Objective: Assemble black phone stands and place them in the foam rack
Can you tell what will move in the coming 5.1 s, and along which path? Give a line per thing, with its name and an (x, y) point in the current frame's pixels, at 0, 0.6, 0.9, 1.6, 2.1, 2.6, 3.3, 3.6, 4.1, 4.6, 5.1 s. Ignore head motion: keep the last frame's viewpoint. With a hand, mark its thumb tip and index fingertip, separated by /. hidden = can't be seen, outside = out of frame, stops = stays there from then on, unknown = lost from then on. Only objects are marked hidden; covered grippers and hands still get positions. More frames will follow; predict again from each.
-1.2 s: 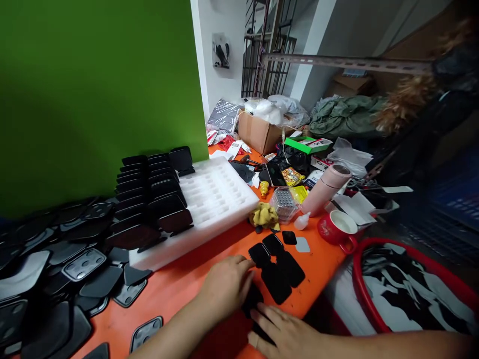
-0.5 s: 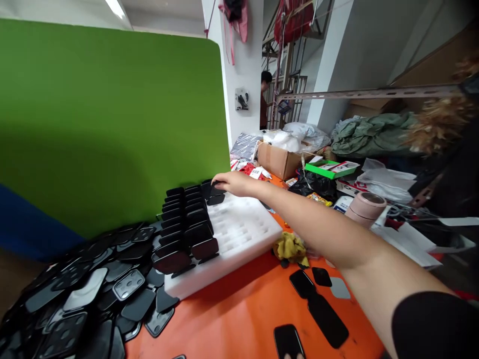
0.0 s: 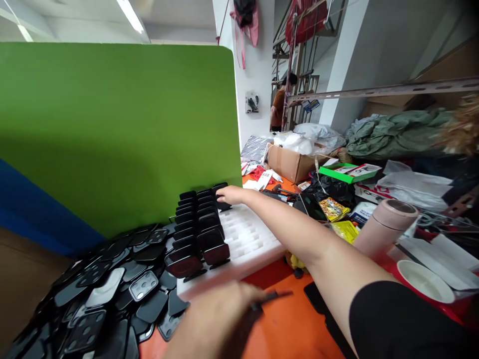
black folding phone stand: (258, 307) (224, 198) (223, 202) (224, 201) (224, 201) (224, 201) hidden hidden hidden hidden hidden
black folding phone stand: (326, 314) (326, 314) (326, 314) (341, 358) (256, 217) (227, 210) (229, 214) stops
left hand: (257, 310)/(266, 299) (219, 188)/(222, 183) (221, 198)/(225, 200) (273, 335)/(285, 326) (261, 332)/(266, 318) (262, 331)/(264, 317) outside outside outside outside outside
right hand: (219, 202)/(217, 201) (230, 201)/(227, 203) (231, 209)/(227, 208) outside (260, 219)/(255, 215) (226, 214)/(224, 213) outside outside outside outside outside

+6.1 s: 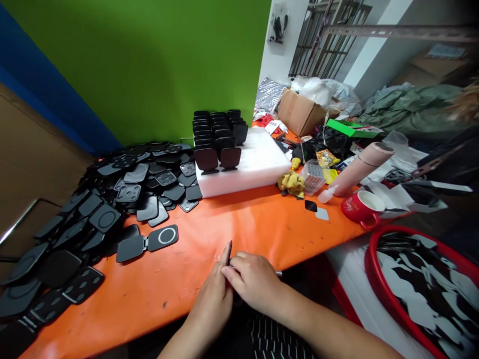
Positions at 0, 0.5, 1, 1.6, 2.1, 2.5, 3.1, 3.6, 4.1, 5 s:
black folding phone stand with exposed magnets: (228, 264) (228, 266) (225, 270) (229, 273) (220, 274) (224, 266) (215, 273) (211, 260) (210, 254) (210, 254)
black folding phone stand with exposed magnets: (147, 243) (147, 243) (147, 243) (147, 243) (147, 243) (147, 243) (147, 243) (147, 243) (153, 243) (197, 235)
slim metal craft knife: hidden hidden hidden hidden (256, 294) (248, 295) (249, 298) (241, 288) (254, 288) (251, 272)
left hand: (232, 274)/(226, 245) (231, 276)/(228, 248) (226, 283)/(226, 252) (227, 287)/(231, 264) (219, 277)/(230, 260) (218, 274)/(227, 256) (214, 278)/(221, 263) (210, 245)/(212, 237) (167, 238)/(157, 232) (196, 239)/(188, 222)
right hand: (227, 269)/(231, 275) (225, 271)/(231, 277) (233, 254)/(231, 268) (228, 261)/(233, 277) (233, 259)/(233, 271) (234, 249)/(230, 267) (227, 259)/(224, 269) (232, 244)/(222, 259) (246, 251)/(239, 260) (245, 251)/(236, 259)

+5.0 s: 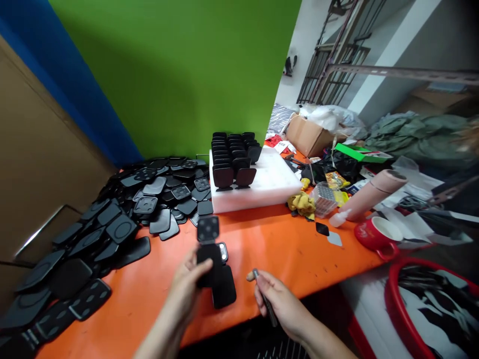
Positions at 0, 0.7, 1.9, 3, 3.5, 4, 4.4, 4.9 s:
black folding phone stand with exposed magnets: (209, 251) (243, 281) (238, 284) (243, 292) (244, 294) (241, 285) (241, 286) (227, 299)
slim metal craft knife: (265, 298) (253, 280) hidden hidden hidden hidden (250, 295) (259, 309)
left hand: (212, 256)/(202, 237) (238, 301)/(245, 270) (238, 307)/(236, 268) (240, 314)/(243, 275) (251, 299)/(246, 274) (243, 303)/(238, 267) (241, 305)/(240, 270) (232, 284)/(239, 283)
right hand: (259, 274)/(249, 282) (254, 279)/(252, 289) (241, 293)/(243, 301) (253, 276)/(254, 293) (252, 272)/(245, 289) (244, 292)/(243, 296) (239, 297)/(248, 306) (248, 270)/(243, 288)

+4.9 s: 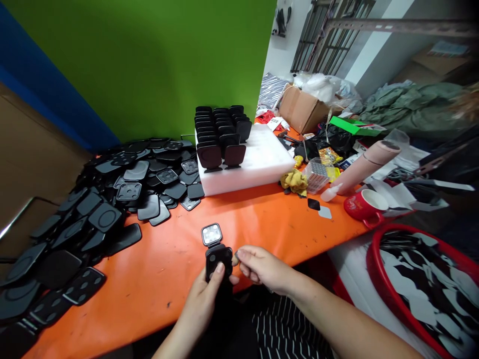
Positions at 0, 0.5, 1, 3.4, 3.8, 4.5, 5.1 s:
black folding phone stand with exposed magnets: (220, 276) (230, 290) (218, 278) (240, 245) stops
black folding phone stand with exposed magnets: (50, 308) (50, 308) (50, 308) (122, 287) (183, 280) (227, 257) (231, 265)
slim metal craft knife: (251, 282) (261, 298) (252, 301) (273, 222) (268, 237) hidden hidden
left hand: (224, 262)/(233, 260) (225, 297)/(240, 270) (223, 263)/(226, 268) (138, 272)/(128, 279) (181, 259)/(182, 251) (230, 266)/(225, 242) (233, 271)/(228, 242)
right hand: (240, 249)/(236, 265) (238, 268)/(241, 284) (234, 270)/(229, 284) (267, 218)/(267, 226) (259, 234)/(263, 245) (236, 255)/(233, 261) (227, 263)/(232, 259)

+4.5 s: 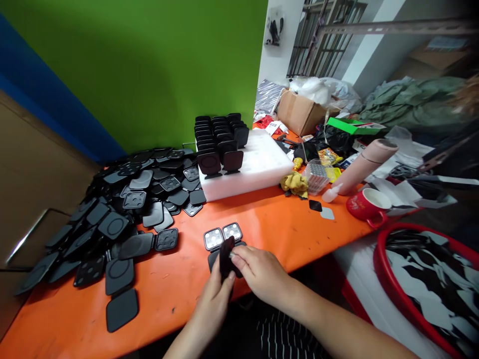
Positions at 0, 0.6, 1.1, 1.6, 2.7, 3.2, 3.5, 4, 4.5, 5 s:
black folding phone stand with exposed magnets: (226, 259) (230, 267) (231, 266) (231, 265) (236, 282) (230, 276) (230, 285) (213, 285) (230, 299) (238, 266)
slim metal craft knife: hidden hidden hidden hidden hidden hidden (261, 300) (251, 308) (263, 319) (260, 270)
left hand: (232, 270)/(227, 246) (235, 275)/(230, 246) (235, 275)/(228, 246) (236, 276)/(226, 244) (230, 298)/(235, 264) (233, 275)/(236, 262) (230, 289)/(239, 270) (221, 279)/(223, 276) (231, 307)/(239, 289) (233, 248)/(229, 235)
right hand: (237, 258)/(234, 264) (228, 266)/(234, 263) (228, 268)/(233, 264) (232, 269)/(235, 273) (236, 272)/(244, 283) (241, 258)/(237, 276) (242, 269)/(244, 282) (239, 270)/(229, 291) (242, 277)/(239, 293) (253, 269)/(256, 276)

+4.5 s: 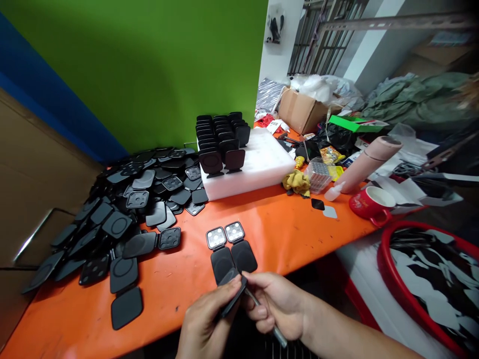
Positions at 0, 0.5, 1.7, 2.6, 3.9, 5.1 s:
black folding phone stand with exposed magnets: (233, 297) (240, 265) (258, 241) stops
black folding phone stand with exposed magnets: (152, 242) (152, 242) (152, 242) (147, 242) (234, 268) (246, 277)
slim metal craft knife: (266, 317) (263, 269) (282, 219) (287, 223) hidden hidden
left hand: (233, 306)/(241, 287) (235, 247)/(230, 234) (270, 266)/(266, 240) (153, 230)/(160, 223) (242, 282)/(237, 251) (244, 300)/(244, 259)
right hand: (244, 276)/(241, 291) (255, 268)/(259, 275) (270, 217)/(280, 228) (279, 217)/(279, 228) (235, 270)/(242, 270) (255, 262)/(253, 275)

